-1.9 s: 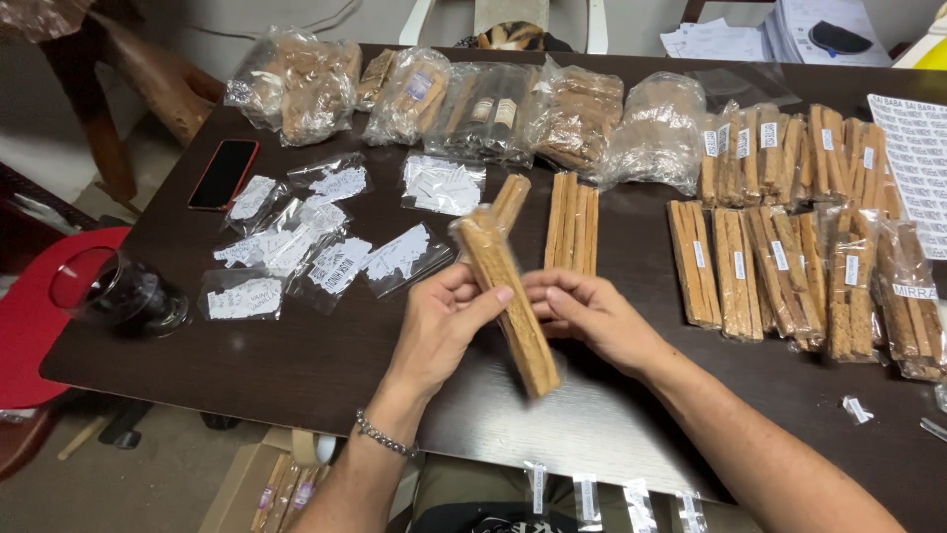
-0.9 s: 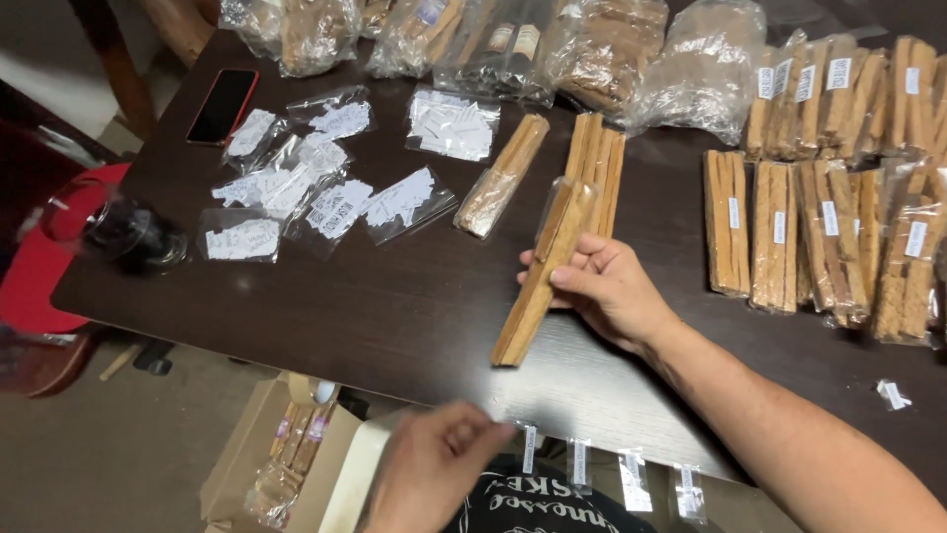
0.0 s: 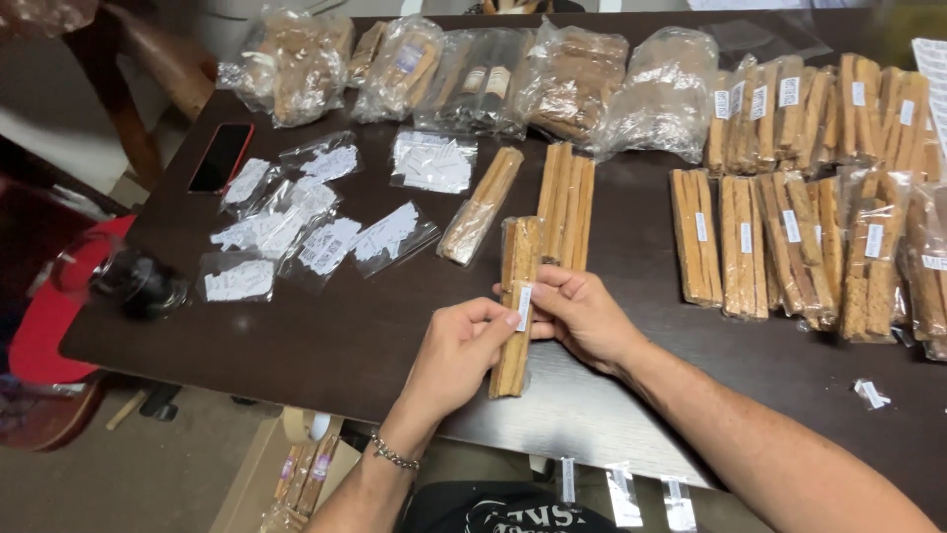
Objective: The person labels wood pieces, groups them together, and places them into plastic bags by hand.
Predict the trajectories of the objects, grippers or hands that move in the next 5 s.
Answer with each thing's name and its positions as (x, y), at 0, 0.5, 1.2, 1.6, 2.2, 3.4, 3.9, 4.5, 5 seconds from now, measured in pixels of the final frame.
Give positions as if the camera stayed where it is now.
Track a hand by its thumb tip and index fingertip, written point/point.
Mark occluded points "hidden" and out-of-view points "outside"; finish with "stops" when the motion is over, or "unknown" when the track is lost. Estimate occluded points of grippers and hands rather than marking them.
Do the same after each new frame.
bagged pack of wood sticks: (515, 306) (514, 303) (527, 292) (531, 286) (523, 294) (533, 289) (745, 223) (741, 240) (741, 240)
bagged pack of wood sticks: (481, 204) (481, 204) (481, 204) (481, 204) (481, 204) (481, 204) (478, 205) (438, 243) (509, 256)
small white label with tape: (522, 308) (520, 306) (527, 306) (530, 298) (525, 305) (537, 305) (744, 213) (743, 222) (743, 222)
left hand: (513, 320)/(521, 332) (517, 313)/(525, 322) (514, 325)/(492, 357) (534, 315)/(505, 281) (531, 272)/(527, 278) (543, 345)/(510, 270) (490, 257)/(471, 218) (430, 238)/(434, 235) (515, 305)/(486, 249)
right hand: (527, 286)/(508, 280) (530, 278)/(511, 278) (517, 281)/(520, 279) (528, 283)/(540, 283) (519, 291)/(531, 282) (528, 277)/(537, 266) (740, 183)/(764, 154) (472, 291)/(459, 221) (507, 268)/(508, 260)

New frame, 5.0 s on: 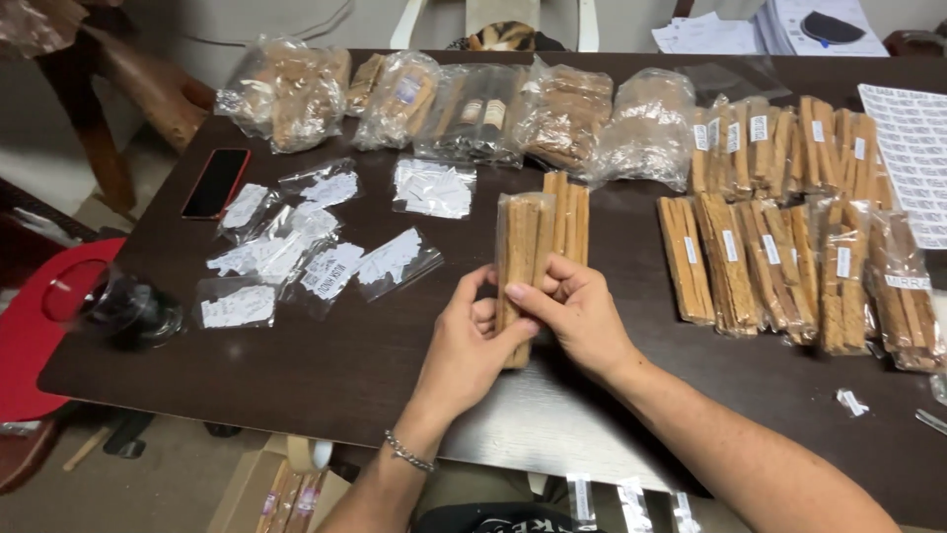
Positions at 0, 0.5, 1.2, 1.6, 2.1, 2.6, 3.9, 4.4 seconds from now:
bagged pack of wood sticks: (521, 278) (559, 283) (599, 285) (585, 297) (577, 317) (576, 312) (594, 295) (597, 294)
small white label with tape: (582, 499) (582, 499) (582, 499) (581, 494) (583, 334) (577, 316) (585, 307) (591, 307)
left hand: (534, 326)/(500, 273) (549, 327)/(510, 268) (560, 473)/(549, 495) (582, 500)/(587, 515) (571, 340)/(577, 353) (570, 318)/(571, 331) (599, 332)/(568, 283) (597, 334)/(565, 275)
right hand: (519, 290)/(519, 283) (539, 290)/(542, 280) (590, 285)/(578, 264) (579, 296)/(563, 276) (577, 286)/(556, 289) (585, 277)/(556, 286) (587, 287)/(579, 274) (592, 284)/(583, 274)

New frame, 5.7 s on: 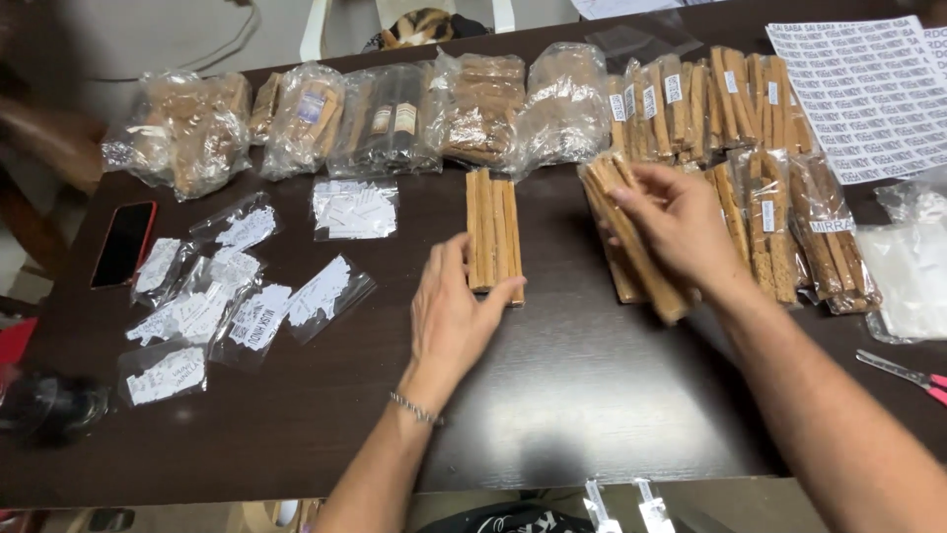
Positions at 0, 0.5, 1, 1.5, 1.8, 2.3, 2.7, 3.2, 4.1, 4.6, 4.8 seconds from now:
bagged pack of wood sticks: (481, 231) (460, 246) (509, 297) (500, 356) (484, 339) (477, 340) (531, 279) (530, 294) (532, 304) stops
small white label with tape: (599, 505) (599, 505) (599, 505) (599, 505) (599, 505) (599, 505) (599, 505) (597, 499) (533, 302) stops
left hand: (526, 284)/(469, 238) (453, 275)/(448, 252) (501, 347)/(488, 315) (462, 324)/(479, 331) (444, 332)/(419, 286) (487, 331)/(461, 283) (532, 408)/(498, 420) (614, 526)/outside (530, 310)/(534, 338) (530, 313)/(532, 342) (531, 316)/(527, 350)
right hand: (608, 196)/(616, 178) (548, 265)/(555, 201) (505, 315)/(503, 285) (511, 385)/(489, 343) (496, 382)/(486, 344) (494, 383)/(478, 307) (522, 307)/(508, 274) (530, 304)/(509, 280) (537, 285)/(512, 285) (534, 292)/(513, 288) (525, 299)/(514, 294)

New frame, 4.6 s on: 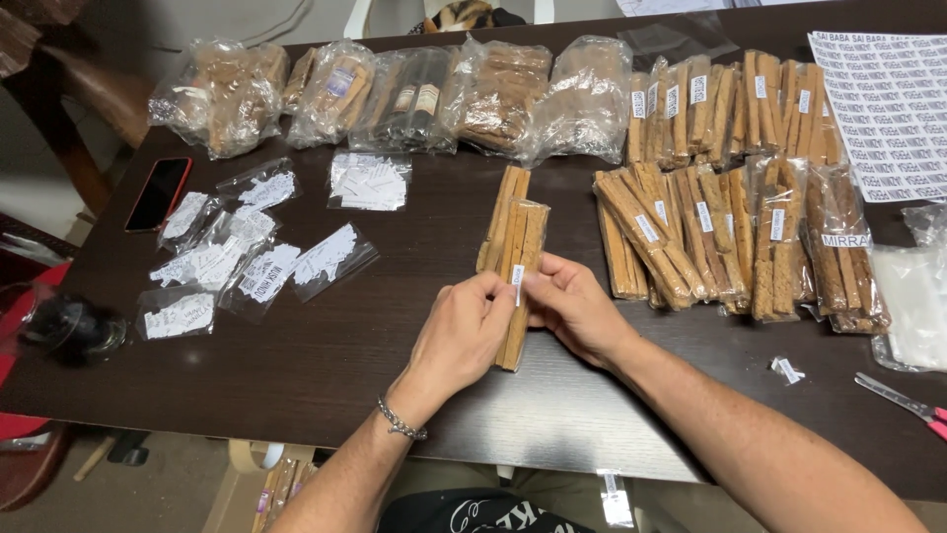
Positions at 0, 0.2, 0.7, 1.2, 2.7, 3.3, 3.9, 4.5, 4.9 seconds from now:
bagged pack of wood sticks: (518, 284) (519, 286) (524, 277) (542, 287) (711, 213) stops
bagged pack of wood sticks: (503, 213) (503, 213) (503, 213) (503, 213) (500, 243) (520, 341) (537, 269) (540, 273) (535, 280)
small white label with tape: (516, 284) (517, 282) (522, 279) (538, 296) (707, 199) stops
small white label with tape: (614, 499) (614, 499) (614, 499) (614, 499) (614, 499) (614, 499) (614, 499) (636, 500) (532, 275)
left hand: (509, 288)/(509, 317) (510, 291)/(503, 325) (537, 307)/(510, 298) (543, 322)/(531, 320) (478, 247)/(507, 238) (478, 343)/(494, 300) (571, 489)/(538, 497) (638, 517)/outside (528, 286)/(538, 305)
right hand: (520, 271)/(502, 267) (512, 278)/(504, 273) (518, 262)/(510, 261) (528, 270)/(533, 269) (552, 237)/(597, 174) (556, 271)/(523, 225) (528, 270)/(522, 247) (542, 261)/(523, 243) (546, 255)/(524, 246)

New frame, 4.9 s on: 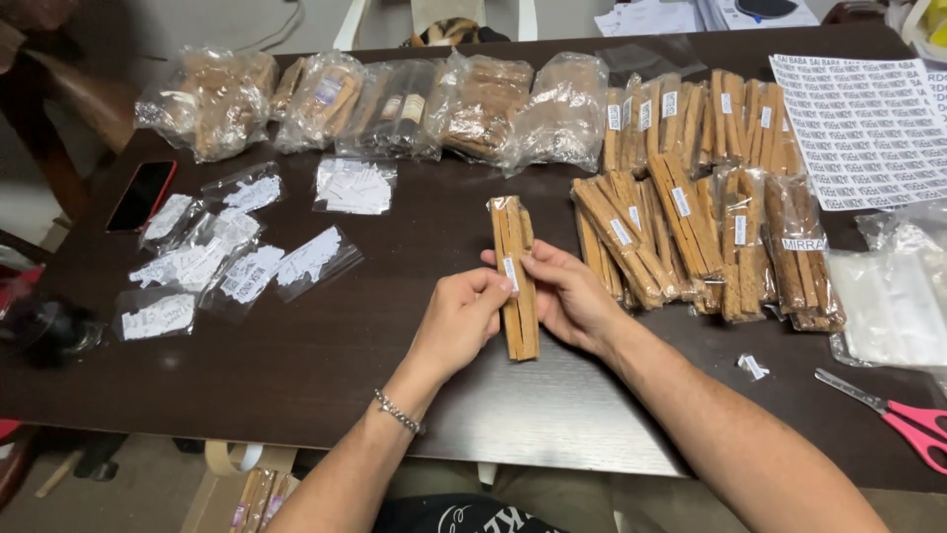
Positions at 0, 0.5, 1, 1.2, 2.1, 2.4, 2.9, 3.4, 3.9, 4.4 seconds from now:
bagged pack of wood sticks: (621, 243) (621, 243) (621, 243) (621, 243) (621, 243) (621, 243) (621, 243) (593, 247) (541, 240) (582, 235)
bagged pack of wood sticks: (513, 278) (515, 276) (521, 270) (538, 254) (527, 267) (540, 275) (660, 213) (643, 223) (603, 219) (660, 227)
small white label with tape: (620, 232) (620, 232) (620, 232) (620, 232) (620, 232) (620, 232) (620, 232) (591, 239) (536, 230) (582, 219)
small white label with tape: (511, 274) (516, 270) (520, 270) (533, 263) (526, 267) (539, 280) (652, 198) (651, 203) (605, 207) (664, 213)
left hand: (506, 284)/(516, 302) (511, 282)/(518, 300) (522, 274)/(509, 314) (521, 318)/(484, 328) (534, 297)/(532, 291) (542, 307)/(535, 294) (506, 368)/(498, 325) (596, 346)/(565, 242) (570, 306)/(555, 234) (625, 319)/(633, 244)
right hand: (523, 254)/(503, 246) (524, 249)/(500, 239) (517, 249)/(512, 235) (529, 240)/(527, 220) (507, 276)/(511, 245) (529, 244)/(530, 247) (650, 150)/(678, 129) (611, 260)/(641, 218) (587, 271)/(610, 226) (698, 308)/(703, 264)

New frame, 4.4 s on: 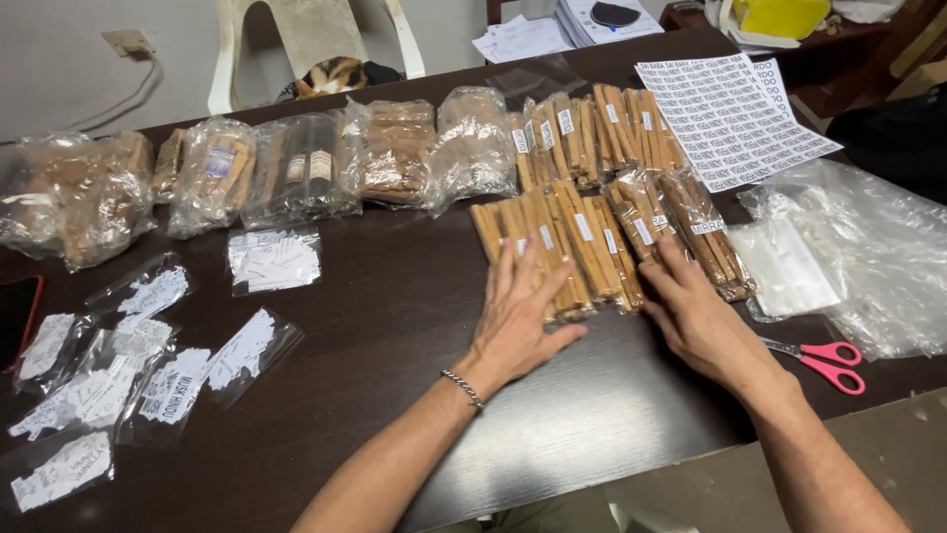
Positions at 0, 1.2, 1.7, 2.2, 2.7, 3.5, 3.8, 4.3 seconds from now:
plastic bag of dark incense packs: (300, 167) (300, 167) (300, 167) (300, 167) (297, 178) (288, 136) (270, 110) (323, 167)
left hand: (584, 334)/(573, 263) (474, 471)/(465, 429) (474, 480)/(466, 453) unknown

